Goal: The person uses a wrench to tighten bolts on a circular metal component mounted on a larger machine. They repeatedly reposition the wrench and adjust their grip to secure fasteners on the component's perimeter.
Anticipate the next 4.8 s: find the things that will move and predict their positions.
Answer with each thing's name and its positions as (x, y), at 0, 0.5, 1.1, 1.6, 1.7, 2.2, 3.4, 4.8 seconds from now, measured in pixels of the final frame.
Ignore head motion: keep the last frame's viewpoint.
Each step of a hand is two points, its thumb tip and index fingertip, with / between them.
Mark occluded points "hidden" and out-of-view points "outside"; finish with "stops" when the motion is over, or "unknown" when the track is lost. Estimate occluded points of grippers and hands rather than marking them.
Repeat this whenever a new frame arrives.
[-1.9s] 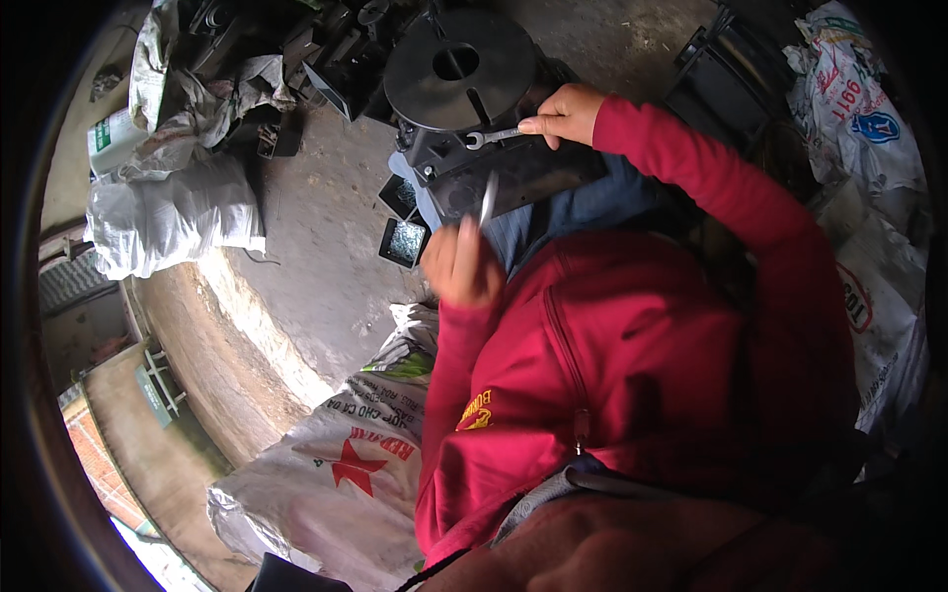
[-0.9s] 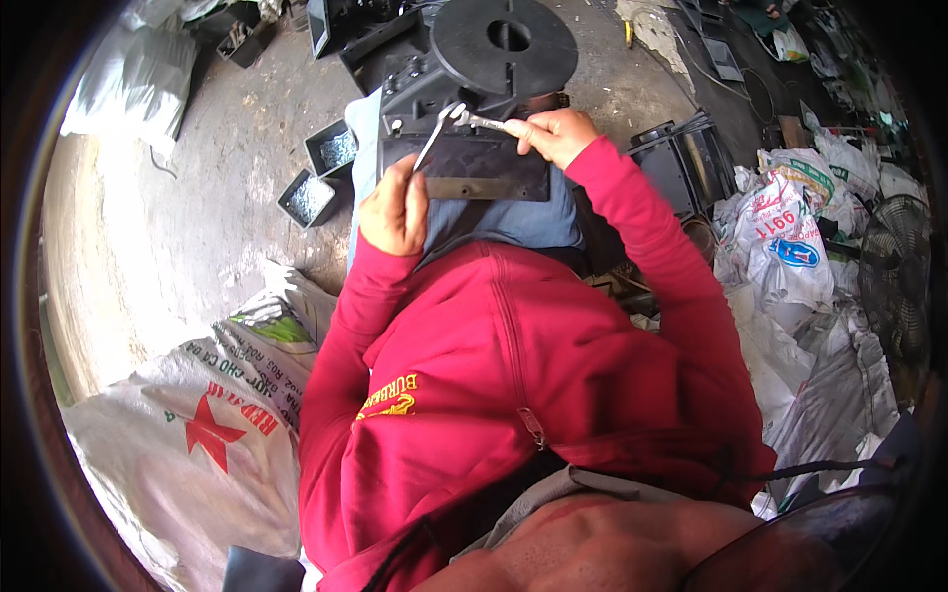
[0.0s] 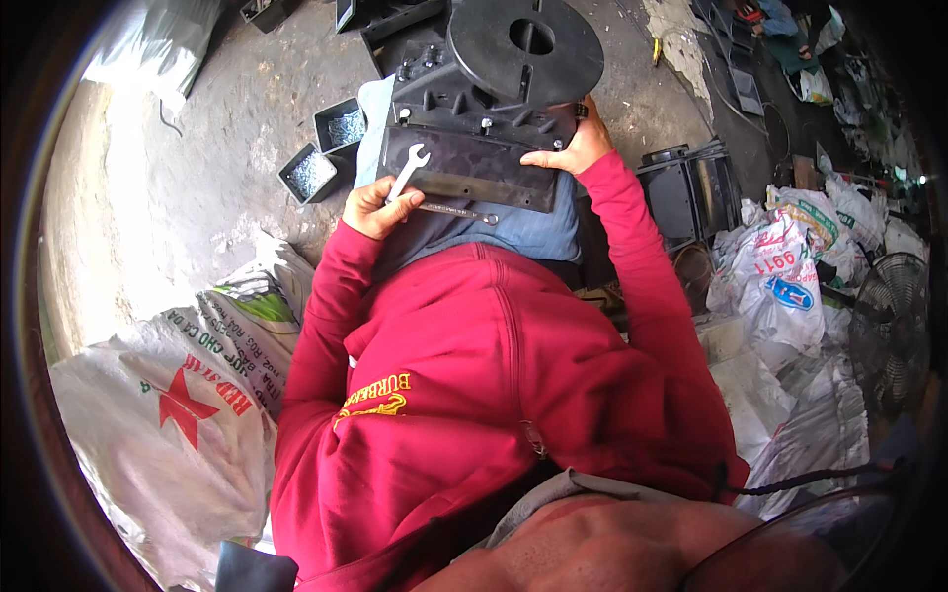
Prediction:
short open-end wrench: (401, 181) (377, 163) (417, 179) (380, 167) (394, 166) (434, 133) (448, 131) (444, 126)
long combination wrench: (450, 212) (431, 192) (472, 203) (479, 128) (477, 126) (479, 125) (475, 120) (484, 122)
black machine assembly with round disc: (489, 102) (455, 90) (466, 91) stops
left hand: (416, 199)/(414, 204) (389, 181)/(390, 189) (437, 200)/(438, 195) (383, 186)/(378, 163) (391, 187)/(387, 152) (401, 165)/(420, 122) (410, 169)/(425, 125) (419, 163)/(429, 122)
right hand: (526, 158)/(561, 79) (505, 135)/(512, 78) (512, 197)/(500, 175) (523, 134)/(515, 152) (519, 132)/(513, 150) (514, 133)/(514, 152) (507, 125)/(509, 144) (513, 130)/(521, 153)

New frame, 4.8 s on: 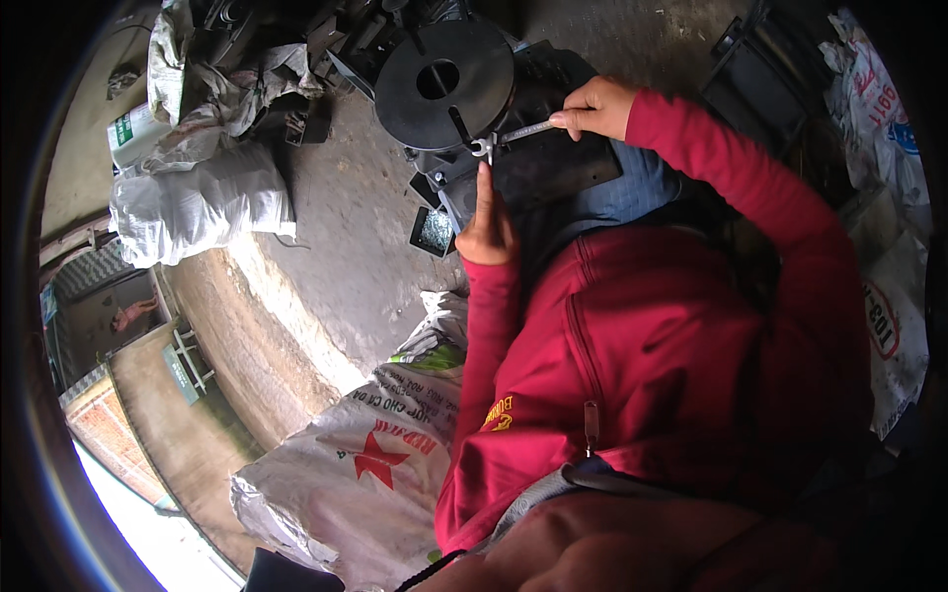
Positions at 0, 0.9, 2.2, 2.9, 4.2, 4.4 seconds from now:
short open-end wrench: (490, 158) (495, 205) (500, 145) (441, 239) (510, 148) (487, 159)
left hand: (492, 199)/(474, 165) (494, 239)/(470, 208) (494, 200)/(484, 160) (475, 219)/(460, 189) (499, 201)/(488, 162) (488, 206)/(473, 171)

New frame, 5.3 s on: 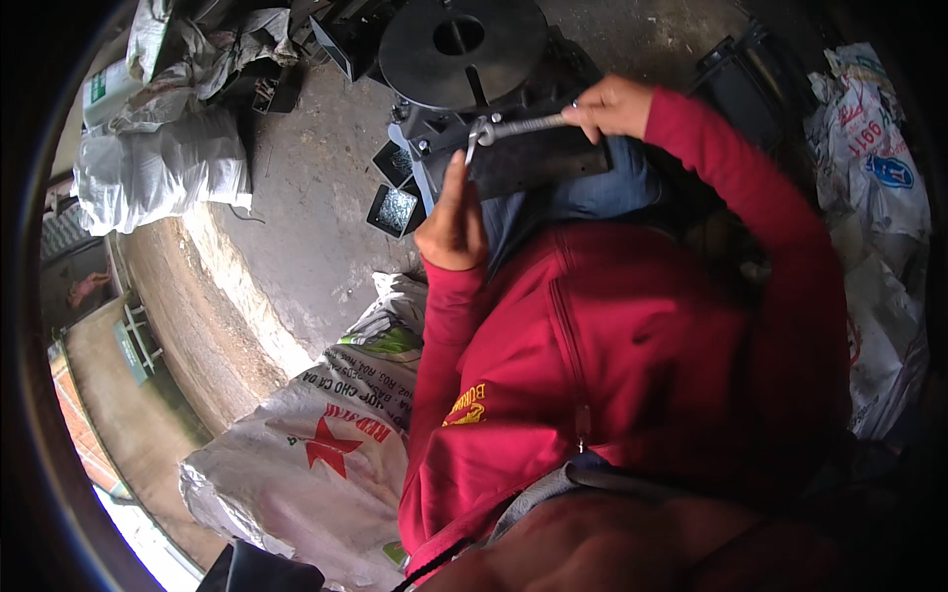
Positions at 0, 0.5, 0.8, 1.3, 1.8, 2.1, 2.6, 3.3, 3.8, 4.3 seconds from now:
short open-end wrench: (470, 155) (489, 214) (488, 205) (436, 195) (426, 202) (462, 207) (486, 158) (466, 134) (474, 135) (466, 237)
long combination wrench: (527, 126) (540, 208) (525, 222) (494, 212) (489, 221) (515, 223) (534, 173) (509, 110) stops
black machine assembly with round disc: (486, 95) (486, 95) (483, 97) (453, 74) (435, 68) (481, 97) (476, 88) stops
left hand: (464, 194)/(450, 160) (503, 223)/(500, 224) (500, 221)/(496, 223) (455, 210)/(458, 213) (442, 216)/(450, 218) (471, 223)/(478, 223) (488, 175)/(488, 159) (456, 182)/(452, 136) (456, 186)/(456, 144) (461, 195)/(464, 157)
right hand: (559, 125)/(590, 146) (567, 161)/(575, 144) (552, 129)/(556, 16) (532, 67)/outside (526, 70)/outside (564, 111)/(539, 10) (566, 164)/(563, 185) (532, 104)/(562, 123) (531, 104)/(571, 122) (531, 102)/(574, 123)

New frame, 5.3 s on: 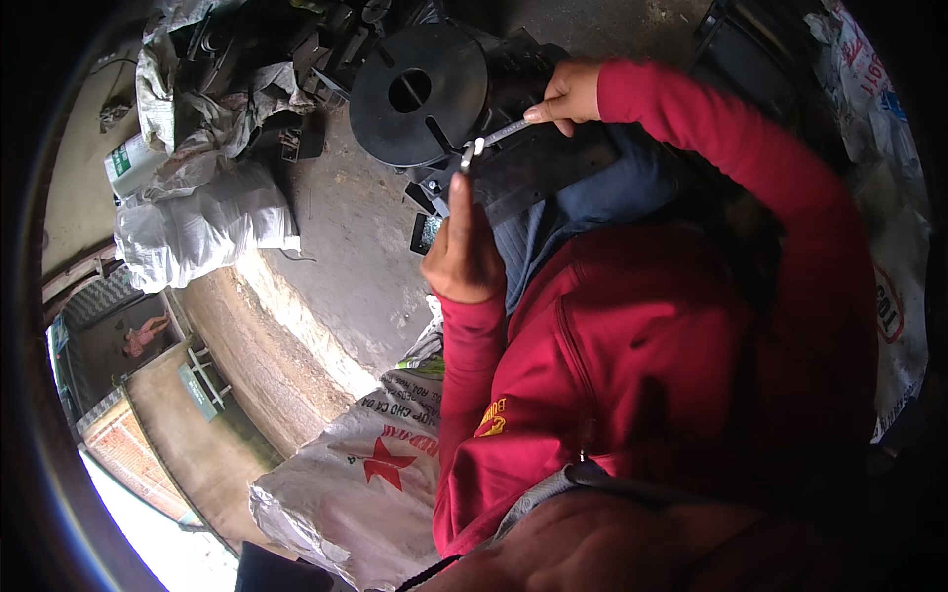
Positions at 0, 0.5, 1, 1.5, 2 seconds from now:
short open-end wrench: (465, 166) (441, 286) (484, 167) (423, 200) (474, 236)
left hand: (467, 222)/(439, 187) (461, 233)/(426, 206) (481, 220)/(464, 182) (441, 258)/(418, 224) (462, 277)/(420, 250)

